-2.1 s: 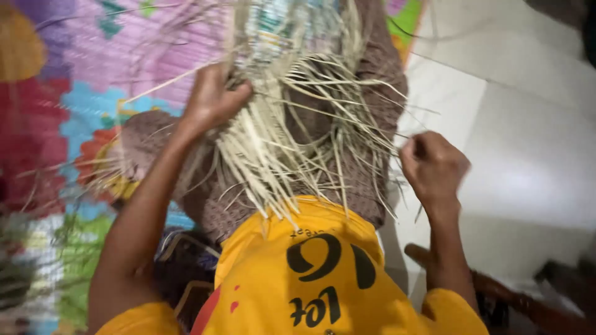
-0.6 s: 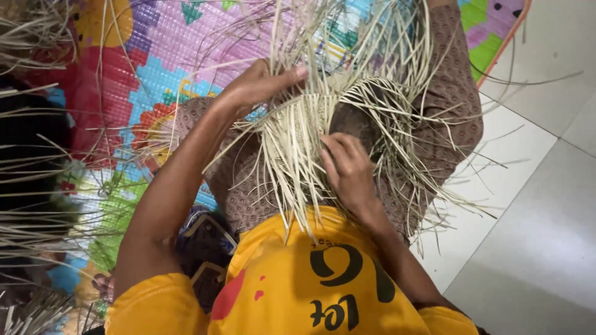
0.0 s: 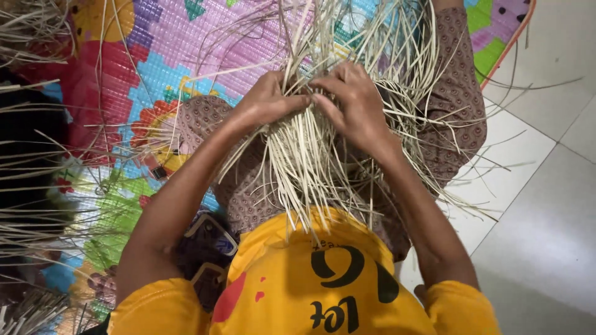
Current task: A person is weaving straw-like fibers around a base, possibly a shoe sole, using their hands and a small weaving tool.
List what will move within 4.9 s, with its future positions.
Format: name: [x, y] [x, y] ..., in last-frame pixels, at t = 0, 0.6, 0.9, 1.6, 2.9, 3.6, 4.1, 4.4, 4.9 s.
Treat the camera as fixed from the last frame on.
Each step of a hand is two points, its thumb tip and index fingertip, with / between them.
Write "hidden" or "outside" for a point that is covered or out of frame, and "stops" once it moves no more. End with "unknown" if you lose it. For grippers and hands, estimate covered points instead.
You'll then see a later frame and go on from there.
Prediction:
straw weaving on a dark round base: [333, 126] [331, 122] [331, 123] [335, 124] [336, 137] [336, 137] [336, 133] [340, 130] [335, 137]
left hand: [307, 101]/[298, 91] [310, 100]/[311, 99] [317, 94]/[313, 90] [310, 91]/[304, 90] [336, 105]/[310, 75] [336, 118]/[321, 79] [335, 116]/[318, 79] [338, 114]/[323, 77] [335, 110]/[333, 96]
right hand: [318, 96]/[317, 86] [319, 74]/[319, 79] [323, 79]/[330, 72] [320, 114]/[320, 115] [339, 213]/[338, 207] [347, 105]/[345, 99] [342, 102]/[349, 103] [356, 96]/[355, 86] [369, 46]/[366, 29]

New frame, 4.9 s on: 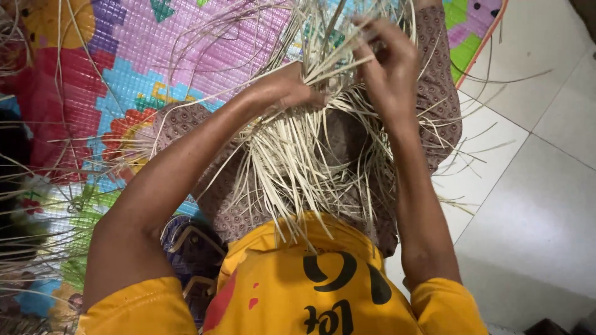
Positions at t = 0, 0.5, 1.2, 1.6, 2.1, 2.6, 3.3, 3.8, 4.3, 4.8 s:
left hand: [325, 101]/[321, 89] [320, 99]/[316, 87] [321, 100]/[338, 63] [323, 107]/[311, 82] [321, 105]/[304, 66] [291, 104]/[286, 99] [294, 94]/[293, 94] [301, 102]/[285, 83] [295, 94]/[289, 87] [290, 95]/[286, 96]
right hand: [357, 36]/[354, 20] [326, 122]/[326, 111] [334, 106]/[333, 99] [330, 111]/[332, 108] [352, 139]/[354, 113] [340, 120]/[336, 118] [276, 140]/[271, 112] [251, 145]/[244, 109] [302, 129]/[293, 101] [306, 89]/[305, 82]

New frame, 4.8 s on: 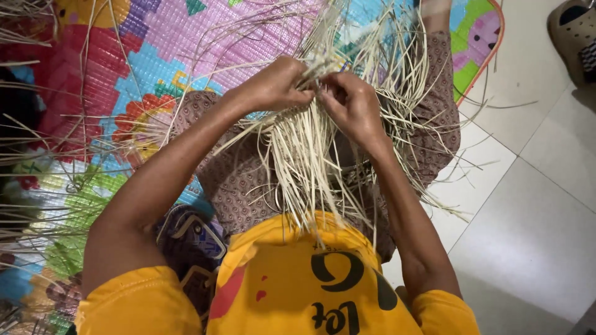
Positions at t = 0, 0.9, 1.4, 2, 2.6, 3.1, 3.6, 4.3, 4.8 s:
left hand: [307, 97]/[303, 98] [314, 95]/[310, 77] [318, 96]/[320, 79] [320, 101]/[322, 98] [327, 106]/[320, 99] [323, 107]/[322, 73] [319, 108]/[320, 78] [319, 106]/[310, 75] [315, 104]/[302, 94]
right hand: [325, 93]/[325, 86] [317, 122]/[316, 106] [335, 128]/[333, 113] [337, 103]/[336, 104] [330, 104]/[330, 95] [330, 117]/[329, 115] [317, 121]/[325, 102] [323, 106]/[327, 107] [327, 105]/[331, 103]

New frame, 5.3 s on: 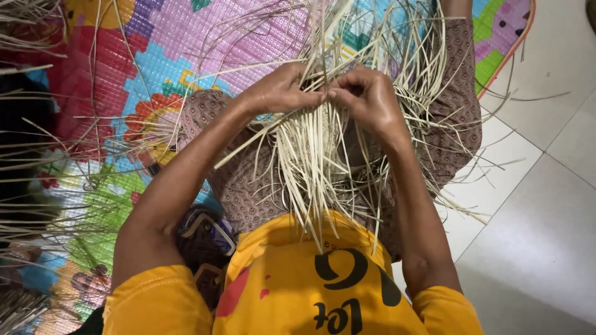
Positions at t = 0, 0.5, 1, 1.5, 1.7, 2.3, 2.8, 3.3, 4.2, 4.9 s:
left hand: [324, 99]/[323, 90] [321, 99]/[315, 78] [324, 101]/[315, 94] [327, 101]/[323, 97] [325, 99]/[325, 90] [323, 101]/[321, 87] [326, 98]/[319, 90] [325, 101]/[317, 90] [330, 102]/[324, 94] [326, 94]/[320, 84]
right hand: [332, 93]/[333, 96] [335, 94]/[333, 92] [321, 110]/[327, 110] [320, 149]/[322, 116] [328, 177]/[319, 130] [346, 117]/[342, 115] [335, 119]/[339, 123] [327, 132]/[330, 134] [338, 95]/[333, 96] [333, 86]/[334, 76]

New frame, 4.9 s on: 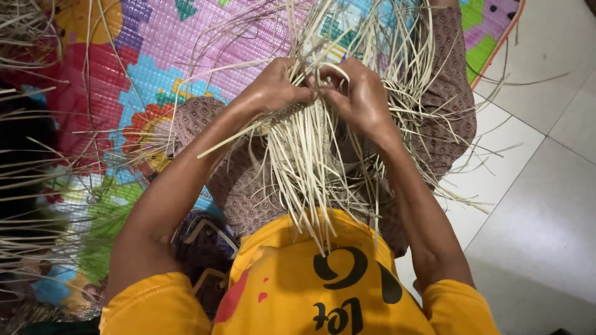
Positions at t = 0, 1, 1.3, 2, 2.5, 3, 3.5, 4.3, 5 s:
left hand: [316, 95]/[311, 85] [315, 95]/[314, 87] [314, 97]/[312, 86] [316, 99]/[307, 92] [320, 98]/[309, 64] [331, 102]/[306, 72] [330, 101]/[301, 66] [323, 99]/[313, 84] [329, 98]/[309, 74]
right hand: [322, 86]/[322, 76] [351, 101]/[354, 97] [322, 117]/[335, 115] [350, 111]/[332, 101] [339, 89]/[343, 93] [334, 115]/[340, 109] [341, 119]/[339, 114] [336, 86]/[342, 72] [320, 96]/[325, 81]

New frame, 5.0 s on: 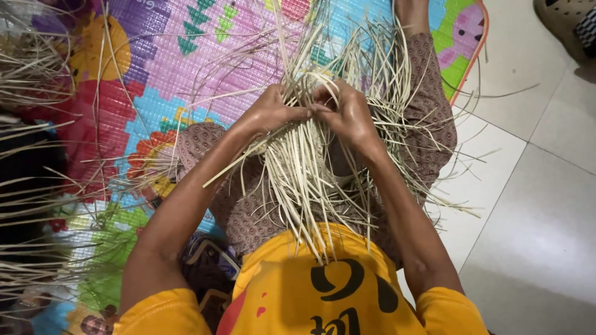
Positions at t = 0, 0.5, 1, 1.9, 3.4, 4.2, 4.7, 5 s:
left hand: [317, 114]/[298, 95] [315, 112]/[303, 103] [313, 116]/[306, 114] [316, 118]/[308, 110] [320, 115]/[300, 94] [317, 116]/[311, 105] [320, 115]/[307, 97] [318, 111]/[310, 101]
right hand: [308, 112]/[311, 99] [317, 135]/[320, 131] [317, 140]/[323, 137] [323, 101]/[326, 91] [334, 125]/[338, 124] [344, 104]/[353, 113] [327, 153]/[327, 153] [357, 141]/[345, 127]

